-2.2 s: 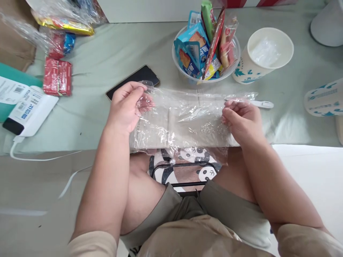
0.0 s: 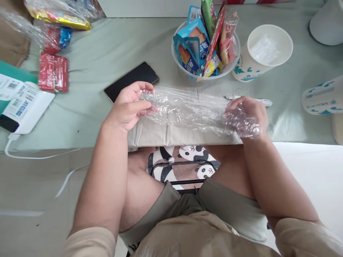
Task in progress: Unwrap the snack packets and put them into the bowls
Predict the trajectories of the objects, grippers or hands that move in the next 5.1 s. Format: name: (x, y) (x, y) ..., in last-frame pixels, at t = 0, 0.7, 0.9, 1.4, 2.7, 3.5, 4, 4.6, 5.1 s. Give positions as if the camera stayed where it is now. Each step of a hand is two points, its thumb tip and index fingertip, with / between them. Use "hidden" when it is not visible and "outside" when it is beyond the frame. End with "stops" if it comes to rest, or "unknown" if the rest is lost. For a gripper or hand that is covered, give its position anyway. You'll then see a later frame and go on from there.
clear plastic wrap sheet: (196, 113) (183, 121) (178, 130) (185, 109) (183, 123) (186, 111) (183, 114) (187, 114) (187, 116)
left hand: (154, 105)/(152, 90) (149, 114)/(157, 92) (151, 122)/(163, 102) (156, 90)/(160, 86) (170, 116)/(169, 109) (173, 111)/(173, 106) (171, 117)/(167, 103) (186, 118)/(184, 110) (186, 116)/(186, 103)

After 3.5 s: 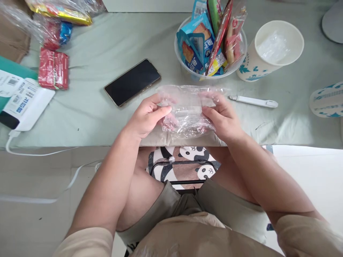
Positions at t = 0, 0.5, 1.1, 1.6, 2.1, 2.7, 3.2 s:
clear plastic wrap sheet: (188, 111) (185, 114) (189, 114) (189, 117) (240, 90) (262, 53) (269, 48)
left hand: (175, 111)/(175, 106) (173, 117)/(169, 103) (188, 119)/(186, 110) (188, 116)/(188, 103) (222, 105)/(215, 89) (234, 96)/(219, 106) (229, 94)/(216, 106)
right hand: (197, 109)/(194, 104) (198, 108)/(200, 103) (191, 123)/(191, 115) (192, 116)/(199, 103) (249, 84)/(263, 74) (265, 56)/(261, 56) (273, 40)/(274, 35)

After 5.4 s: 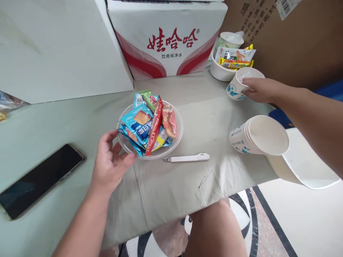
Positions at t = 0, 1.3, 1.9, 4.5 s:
white paper cup with blue leaf print: (244, 84) (234, 59) stops
clear plastic bowl of snack packets: (151, 128) (253, 78) (243, 75) (243, 75)
left hand: (138, 156)/(119, 134) (249, 93)/(239, 79) (225, 112)/(216, 112) unknown
right hand: (241, 91)/(239, 84) (262, 40)/(257, 48) (273, 63)/(264, 62) outside

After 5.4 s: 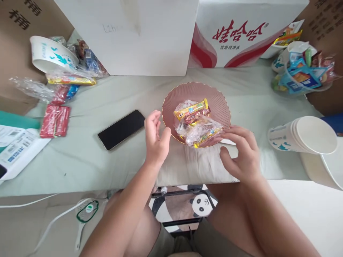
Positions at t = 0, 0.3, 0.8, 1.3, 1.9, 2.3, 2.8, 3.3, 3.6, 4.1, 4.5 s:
pink bowl with gold rim: (196, 114) (189, 115) stops
bundle of yellow and brown snack bars: (199, 128) (199, 128) (191, 128) (189, 120) (192, 129) (191, 130) (190, 125) outside (59, 105) (10, 130) (54, 127)
wrapped yellow and red snack packets: (191, 111) (191, 111) (182, 110) (189, 114) hidden hidden hidden (142, 52) (94, 94) (100, 99) (100, 99)
wrapped green and white snack packets: hidden hidden hidden hidden hidden hidden hidden (136, 37) (112, 66) (94, 86) (94, 86)
left hand: (169, 129)/(160, 114) (170, 127)/(169, 117) (166, 123)/(168, 121) (168, 123)/(168, 122) (167, 120)/(168, 121) (171, 121)/(171, 119) (168, 121)/(169, 118) (103, 118)/(106, 120) (49, 132)/(50, 146) (24, 133)/(31, 152) (0, 128)/(36, 150)
right hand: (225, 144)/(220, 136) (204, 134)/(193, 107) (195, 124)/(175, 116) (197, 127)/(179, 109) (205, 141)/(178, 119) (204, 144)/(178, 121) (199, 137)/(182, 110) (122, 108)/(63, 13) (94, 110)/(65, 82) (87, 119)/(80, 112) (104, 121)/(96, 116)

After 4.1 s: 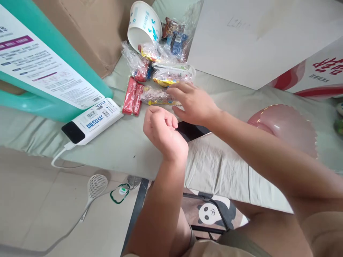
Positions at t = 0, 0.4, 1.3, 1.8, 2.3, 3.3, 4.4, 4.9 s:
bundle of yellow and brown snack bars: (157, 98) (167, 104) (317, 200) (311, 211) (295, 197) (298, 205) (288, 186) (340, 209)
white utility knife: (301, 171) (301, 171) (301, 171) (301, 171) (301, 171) (296, 190) (278, 201) (299, 190)
crinkled clear plastic wrapper: hidden hidden (256, 167) (247, 171) (250, 171) (251, 173) (240, 158) (253, 160)
left hand: (162, 105)/(165, 127) (159, 94)/(164, 125) (257, 139)/(257, 145) (254, 160)/(248, 149) (245, 188)/(258, 169) (238, 178)/(251, 171) (241, 173)/(237, 155) (263, 163)/(233, 146)
right hand: (175, 103)/(167, 93) (176, 108)/(171, 101) (242, 191)/(261, 171) (253, 188)/(253, 187) (255, 180)/(256, 179) (293, 194)/(286, 192) (257, 191)/(257, 206) (292, 191)/(285, 193)

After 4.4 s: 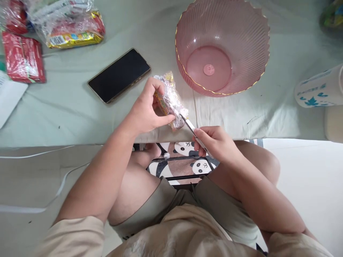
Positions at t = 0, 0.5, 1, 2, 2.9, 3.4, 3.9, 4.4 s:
bundle of yellow and brown snack bars: (169, 101) (161, 93) (170, 108) (172, 105) (174, 111) (173, 115) (170, 121) (168, 126)
white utility knife: (192, 129) (230, 114) (252, 109) stops
crinkled clear plastic wrapper: (169, 100) (158, 90) (170, 107) (161, 96) (162, 94) (164, 98) (156, 99) (133, 103)
left hand: (177, 117)/(163, 97) (152, 86)/(137, 83) (176, 115)/(162, 96) (142, 71)/(138, 86) (132, 67)/(123, 81) (175, 112)/(151, 122) (156, 92)/(142, 110) (131, 71)/(127, 100)
right hand: (187, 129)/(195, 145) (231, 119)/(230, 125) (215, 127)/(215, 123) (227, 122)/(221, 127) (199, 127)/(201, 115) (163, 160)/(162, 165) unknown

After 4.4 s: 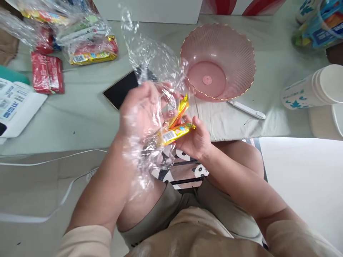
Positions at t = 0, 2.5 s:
bundle of yellow and brown snack bars: (177, 127) (229, 104)
right hand: (190, 116)/(176, 116) (222, 106)/(224, 86)

